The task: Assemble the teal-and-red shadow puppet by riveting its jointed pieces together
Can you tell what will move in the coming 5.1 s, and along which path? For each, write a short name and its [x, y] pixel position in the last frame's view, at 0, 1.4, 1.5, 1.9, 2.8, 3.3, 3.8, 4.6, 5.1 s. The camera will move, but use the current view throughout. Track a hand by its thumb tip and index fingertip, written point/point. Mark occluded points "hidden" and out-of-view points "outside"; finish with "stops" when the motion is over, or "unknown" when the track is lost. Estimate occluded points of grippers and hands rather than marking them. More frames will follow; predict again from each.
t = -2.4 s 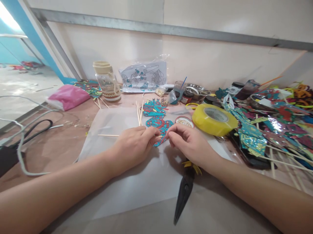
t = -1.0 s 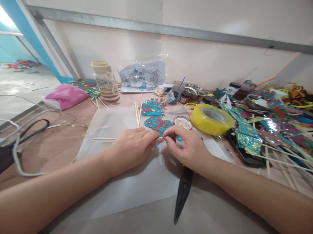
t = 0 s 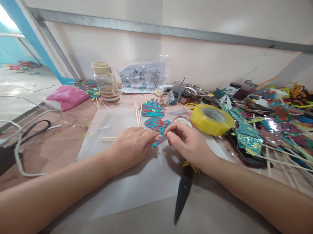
left hand: [157, 139]/[156, 139] [158, 138]/[154, 141] [158, 138]/[154, 141] [158, 140]/[156, 141] [158, 140]/[159, 138] [158, 142]/[158, 142] [155, 144]/[157, 143] [159, 142]/[157, 141] [156, 145]/[158, 143]
right hand: [168, 135]/[165, 137] [167, 133]/[164, 136] [166, 135]/[163, 136] [161, 139]/[163, 141] [167, 139]/[163, 142] [167, 143]/[164, 147] [163, 144]/[165, 147] [165, 142]/[163, 146] [166, 145]/[165, 150]

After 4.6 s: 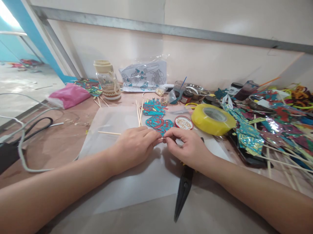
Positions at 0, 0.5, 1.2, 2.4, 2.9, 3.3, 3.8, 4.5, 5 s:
right hand: [167, 141]/[164, 144] [167, 144]/[166, 148] [169, 138]/[164, 140] [168, 141]/[166, 146] [169, 136]/[166, 140] [168, 140]/[165, 143] [169, 142]/[166, 146] [169, 133]/[169, 138] [168, 138]/[167, 140]

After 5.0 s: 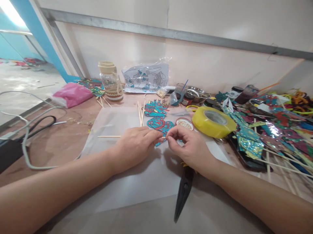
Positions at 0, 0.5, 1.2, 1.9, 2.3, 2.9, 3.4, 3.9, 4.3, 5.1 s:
thin wooden stick: [113, 136] [113, 139] [114, 134] [132, 107] [91, 119] [118, 123] [122, 122] [120, 124] stops
left hand: [162, 139]/[160, 138] [164, 141]/[161, 140] [162, 140]/[159, 139] [126, 108]/[129, 115] [146, 122]/[147, 125] [159, 128]/[158, 131] [160, 129]/[160, 129] [161, 131]/[160, 131] stops
right hand: [170, 139]/[168, 141] [171, 140]/[169, 142] [168, 136]/[167, 140] [196, 144]/[202, 152] [180, 139]/[189, 147] [168, 121]/[164, 124] [167, 125]/[164, 129] [168, 130]/[164, 133] [168, 131]/[165, 133] [168, 132]/[167, 133]

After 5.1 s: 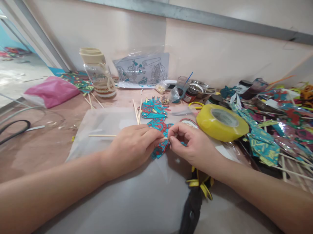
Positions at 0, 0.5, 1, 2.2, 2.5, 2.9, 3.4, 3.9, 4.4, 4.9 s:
right hand: [171, 140]/[170, 141] [171, 137]/[169, 139] [174, 145]/[175, 153] [171, 140]/[169, 142] [171, 141]/[168, 144] [172, 138]/[169, 140] [172, 142]/[169, 144] [171, 136]/[168, 141] stops

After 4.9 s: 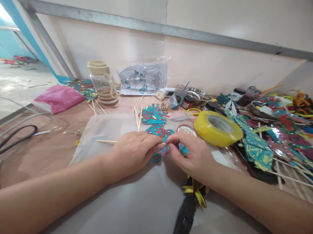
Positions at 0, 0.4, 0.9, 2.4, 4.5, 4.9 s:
left hand: [163, 146]/[160, 144] [162, 148]/[161, 145] [161, 149]/[160, 148] [160, 149]/[159, 149] [159, 143]/[157, 143] [159, 142]/[158, 141]
right hand: [170, 146]/[166, 146] [171, 147]/[167, 149] [170, 150]/[166, 153] [169, 150]/[166, 152] unknown

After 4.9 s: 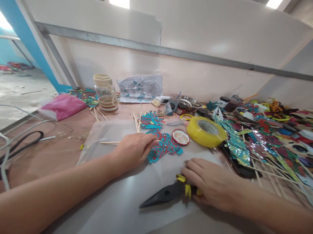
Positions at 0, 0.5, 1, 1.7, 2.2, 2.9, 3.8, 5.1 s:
pliers with yellow-and-black handles: [182, 189] [198, 138] [193, 152] [193, 155] [196, 154] [188, 147] [184, 147] [183, 147]
right hand: [192, 188]/[183, 179] [196, 145]/[190, 145] [192, 158]/[188, 141] [194, 155]/[187, 144] [191, 155]/[187, 143] [188, 150]/[184, 143] [185, 150]/[182, 143] [180, 152]/[184, 146]

